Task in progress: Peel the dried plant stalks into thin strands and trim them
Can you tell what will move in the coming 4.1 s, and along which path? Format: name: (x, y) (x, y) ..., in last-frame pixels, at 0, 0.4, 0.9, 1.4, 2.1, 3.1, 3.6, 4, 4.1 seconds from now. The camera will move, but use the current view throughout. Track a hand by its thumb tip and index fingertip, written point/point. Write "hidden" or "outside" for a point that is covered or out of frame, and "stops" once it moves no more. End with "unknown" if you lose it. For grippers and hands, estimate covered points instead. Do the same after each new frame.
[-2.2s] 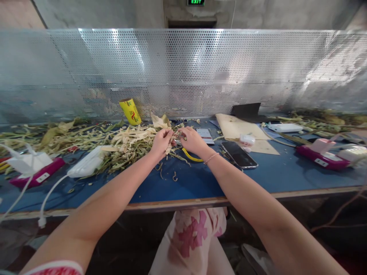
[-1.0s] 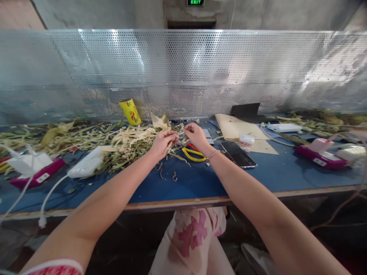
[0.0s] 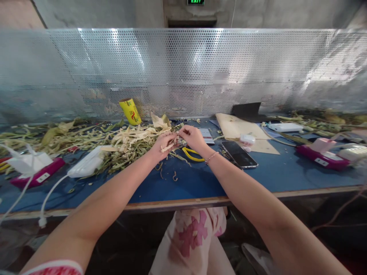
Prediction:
scissors with yellow and red handles: (190, 152) (190, 152) (190, 152) (190, 152) (190, 152) (189, 141) (183, 141) stops
thin dried stalk strip: (170, 144) (169, 144) (166, 142) (168, 142) (172, 142) (157, 134) stops
left hand: (177, 136)/(177, 135) (176, 138)/(175, 135) (175, 137)/(173, 135) (176, 138)/(176, 136) (180, 138)/(178, 135) (161, 131)/(160, 131) unknown
right hand: (179, 132)/(181, 137) (178, 132)/(179, 136) (177, 130)/(178, 135) (176, 132)/(178, 134) (181, 128)/(181, 130) (187, 142)/(192, 142) (178, 144)/(186, 140) stops

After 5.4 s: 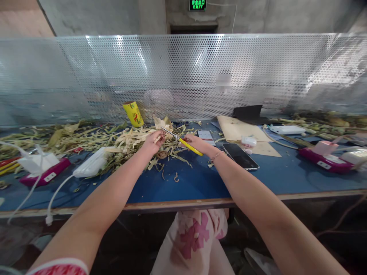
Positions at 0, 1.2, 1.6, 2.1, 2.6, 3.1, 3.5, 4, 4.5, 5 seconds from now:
scissors with yellow and red handles: (183, 142) (184, 141) (186, 139) (185, 140) (185, 139) (185, 139) (187, 137) (189, 142) (191, 152) (191, 152)
thin dried stalk strip: (158, 138) (159, 137) (159, 136) (159, 136) (160, 136) (159, 135) (159, 136) (162, 136) (177, 136) (178, 136)
left hand: (163, 132)/(162, 131) (164, 131)/(163, 131) (162, 131)/(161, 131) (163, 132)/(162, 132) (162, 132)/(162, 132) (162, 131)/(161, 132) (162, 131)/(160, 132) (166, 131)/(165, 131) (177, 135)/(175, 135) (182, 137)/(180, 137)
right hand: (178, 144)/(183, 145) (179, 144)/(184, 143) (185, 142)/(188, 138) (185, 142)/(188, 138) (185, 142)/(188, 138) (186, 142)/(188, 139) (187, 138)/(189, 136) (189, 142)/(192, 141) (179, 138)/(178, 132) (181, 135)/(179, 137)

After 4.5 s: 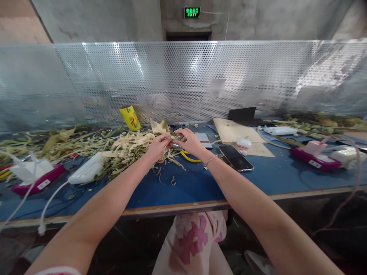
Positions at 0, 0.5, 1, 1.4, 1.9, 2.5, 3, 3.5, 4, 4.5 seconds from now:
thin dried stalk strip: (174, 140) (174, 140) (176, 140) (174, 139) (174, 139) (174, 138) (172, 139) (166, 147) (164, 145) (150, 144)
left hand: (174, 139)/(172, 138) (178, 141)/(176, 140) (179, 144)/(177, 141) (177, 139)/(174, 140) (177, 140)/(174, 140) (178, 140)/(175, 140) (178, 140)/(175, 143) (173, 138)/(170, 139) (172, 136)/(168, 139) unknown
right hand: (176, 141)/(174, 135) (178, 139)/(176, 141) (180, 137)/(179, 141) (177, 141)/(175, 141) (177, 141)/(176, 140) (177, 139)/(175, 139) (177, 141)/(173, 141) (176, 141)/(172, 137) (174, 143)/(174, 146) (169, 149)/(172, 152)

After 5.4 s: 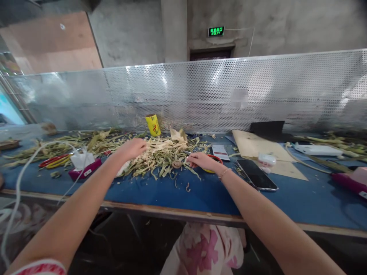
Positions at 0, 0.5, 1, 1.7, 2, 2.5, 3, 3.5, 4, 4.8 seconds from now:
scissors with yellow and red handles: (208, 164) (208, 164) (208, 164) (200, 161) (201, 164) (203, 166) stops
large pale dried husk: hidden hidden hidden hidden hidden hidden (181, 145) (185, 148) (173, 151) (173, 153)
left hand: (147, 147)/(143, 152) (141, 150)/(140, 153) (176, 150)/(177, 152) (176, 155)/(178, 155) (174, 153)/(176, 152) (172, 150)/(170, 149) (177, 147)/(173, 140) (193, 165)/(194, 161) (205, 177)/(198, 176) (157, 147)/(159, 146)
right hand: (187, 158)/(187, 163) (188, 156)/(189, 161) (195, 155)/(192, 155) (195, 162)/(192, 153) (195, 159)/(194, 152) (195, 158)/(194, 156) (195, 157)/(193, 155) (192, 155)/(192, 141) (183, 163)/(178, 149) (183, 155)/(181, 154)

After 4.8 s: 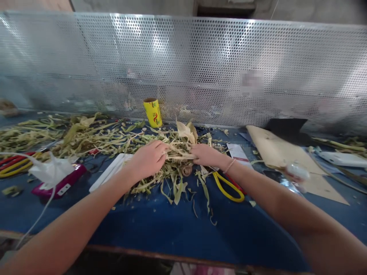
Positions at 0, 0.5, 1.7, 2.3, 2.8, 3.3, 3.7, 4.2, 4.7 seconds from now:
ball of brown twine: (186, 168) (186, 168) (247, 132) (224, 148) (293, 110) (250, 174) (255, 201) (255, 206) (255, 206)
large pale dried husk: (181, 154) (189, 129) (216, 160) (214, 165) (199, 146) (200, 136) (201, 129) (193, 132) (193, 132)
left hand: (165, 154)/(167, 150) (161, 158)/(162, 153) (161, 153)/(163, 156) (213, 190)/(214, 155) (204, 156)/(205, 155) unknown
right hand: (195, 159)/(192, 157) (199, 137)/(197, 133) (236, 134)/(244, 115) (216, 153)/(222, 148) (276, 117)/(280, 109) (251, 176)/(244, 173) (240, 190)/(239, 190) (206, 152)/(203, 151) (199, 128)/(195, 127)

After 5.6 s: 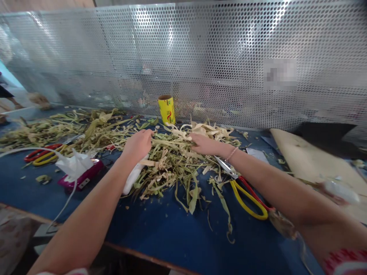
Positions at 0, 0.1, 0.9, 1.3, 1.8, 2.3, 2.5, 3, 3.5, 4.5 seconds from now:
left hand: (149, 136)/(153, 134) (151, 133)/(153, 137) (153, 132)/(151, 126) (154, 133)/(152, 128) (156, 134)/(154, 130) (164, 144)/(161, 147) (156, 142)/(155, 144) (154, 149)/(158, 148) stops
right hand: (191, 146)/(188, 145) (190, 147)/(189, 144) (211, 131)/(215, 116) (185, 174)/(184, 155) (187, 156)/(187, 160) (176, 148)/(177, 154) (187, 147)/(187, 144) (200, 131)/(198, 129) (193, 149)/(189, 143) (204, 145)/(200, 146)

